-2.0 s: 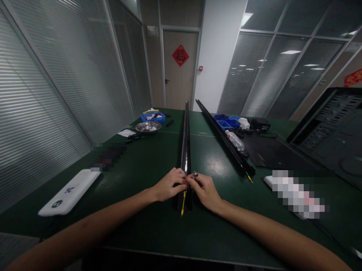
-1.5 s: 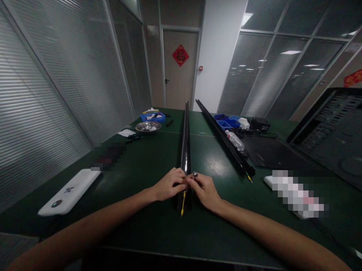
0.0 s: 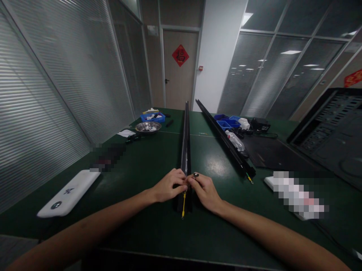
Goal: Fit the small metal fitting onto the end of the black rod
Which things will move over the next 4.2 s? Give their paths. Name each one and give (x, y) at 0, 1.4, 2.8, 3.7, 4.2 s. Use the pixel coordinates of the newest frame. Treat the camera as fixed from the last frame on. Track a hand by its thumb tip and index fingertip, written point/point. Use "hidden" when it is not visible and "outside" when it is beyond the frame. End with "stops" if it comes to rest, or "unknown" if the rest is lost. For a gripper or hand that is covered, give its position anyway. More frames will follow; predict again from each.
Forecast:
left hand: (189, 187)/(186, 193) (178, 172)/(184, 171) (188, 187)/(187, 188) stops
right hand: (190, 179)/(186, 187) (193, 175)/(188, 182) (191, 178)/(186, 184) (195, 177)/(191, 179) (194, 178)/(191, 180)

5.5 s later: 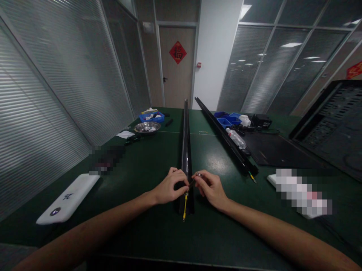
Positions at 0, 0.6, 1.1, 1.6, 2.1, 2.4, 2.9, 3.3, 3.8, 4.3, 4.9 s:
right hand: (195, 178)/(193, 179) (195, 179)/(193, 181) (192, 185)/(193, 185) (193, 182)/(193, 183) (193, 181)/(192, 182) (192, 184)/(193, 183) (193, 182)/(193, 183) stops

